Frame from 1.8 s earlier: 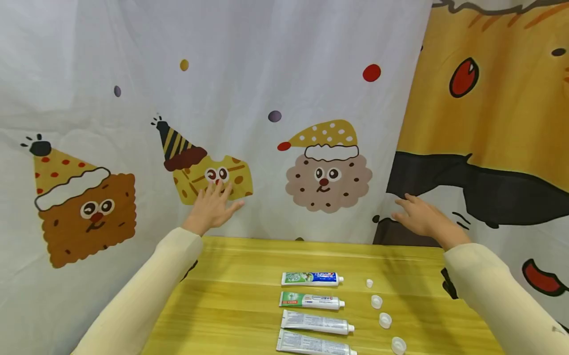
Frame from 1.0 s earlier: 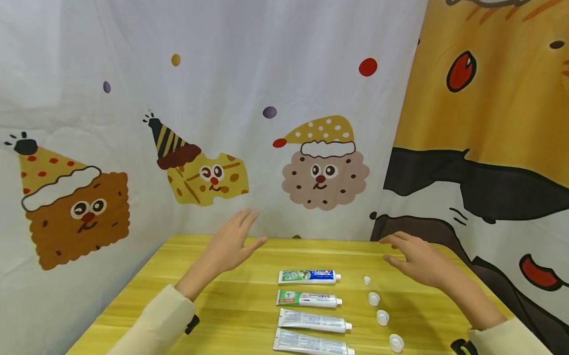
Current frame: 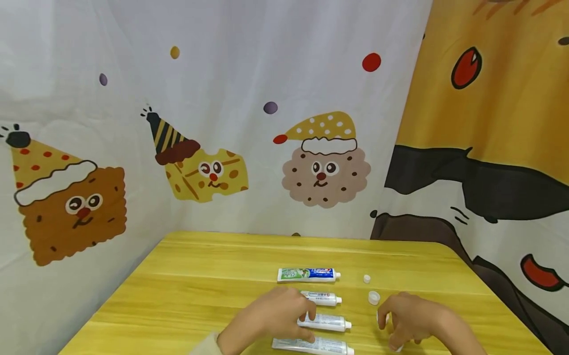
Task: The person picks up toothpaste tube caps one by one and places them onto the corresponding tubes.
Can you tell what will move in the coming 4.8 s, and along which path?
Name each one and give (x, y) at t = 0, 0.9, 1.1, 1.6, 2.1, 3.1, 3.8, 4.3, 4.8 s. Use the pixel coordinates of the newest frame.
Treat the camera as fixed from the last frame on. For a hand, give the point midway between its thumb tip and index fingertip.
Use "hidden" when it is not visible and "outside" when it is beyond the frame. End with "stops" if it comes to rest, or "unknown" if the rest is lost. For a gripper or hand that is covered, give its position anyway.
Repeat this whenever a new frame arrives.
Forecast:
white toothpaste tube: (312, 346) (313, 344) (313, 344) (315, 348) (323, 323) (317, 301) stops
white toothpaste cap: (397, 347) (390, 348) (392, 347) (382, 328) (380, 288) (346, 263) (345, 270) (345, 273) (345, 276)
left hand: (315, 335) (303, 350) (303, 351) outside (318, 333) (317, 312) (318, 308) stops
right hand: (389, 340) (396, 351) (396, 347) (382, 330) (377, 294) (346, 265) (346, 272) (345, 277) (343, 279)

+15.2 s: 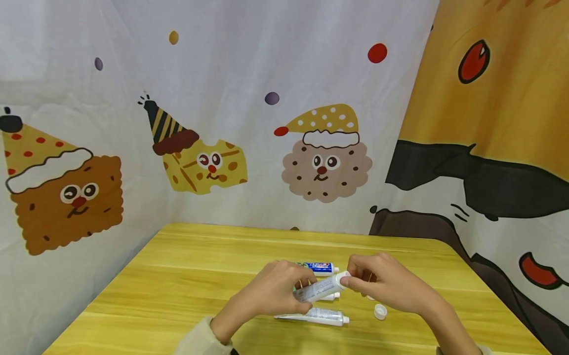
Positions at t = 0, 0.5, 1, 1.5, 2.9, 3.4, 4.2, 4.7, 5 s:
white toothpaste tube: (312, 292) (310, 289) (313, 290) (308, 286) (308, 241) (306, 243) (310, 254) stops
white toothpaste cap: (343, 279) (341, 276) (343, 279) (337, 273) (331, 239) (327, 241) (334, 253) stops
left hand: (314, 300) (313, 296) (313, 298) (308, 293) (306, 245) (304, 247) (308, 257) (321, 244) (327, 264)
right hand: (350, 284) (352, 280) (349, 284) (350, 282) (368, 267) (369, 267) (370, 266) (370, 286) (382, 307)

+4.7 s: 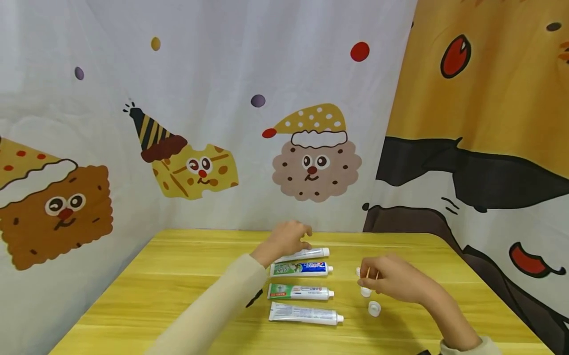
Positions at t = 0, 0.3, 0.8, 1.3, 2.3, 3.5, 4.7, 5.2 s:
white toothpaste tube: (305, 315) (305, 315) (305, 315) (306, 316) (306, 317) (314, 301) stops
white toothpaste cap: (374, 308) (374, 308) (375, 309) (374, 310) (377, 316) (351, 267) (336, 282) (336, 283)
left hand: (313, 244) (318, 264) (313, 309) (316, 319) (310, 323) (320, 308) stops
right hand: (361, 285) (374, 305) (374, 313) (375, 315) (380, 317) (348, 271) (337, 284) (335, 287)

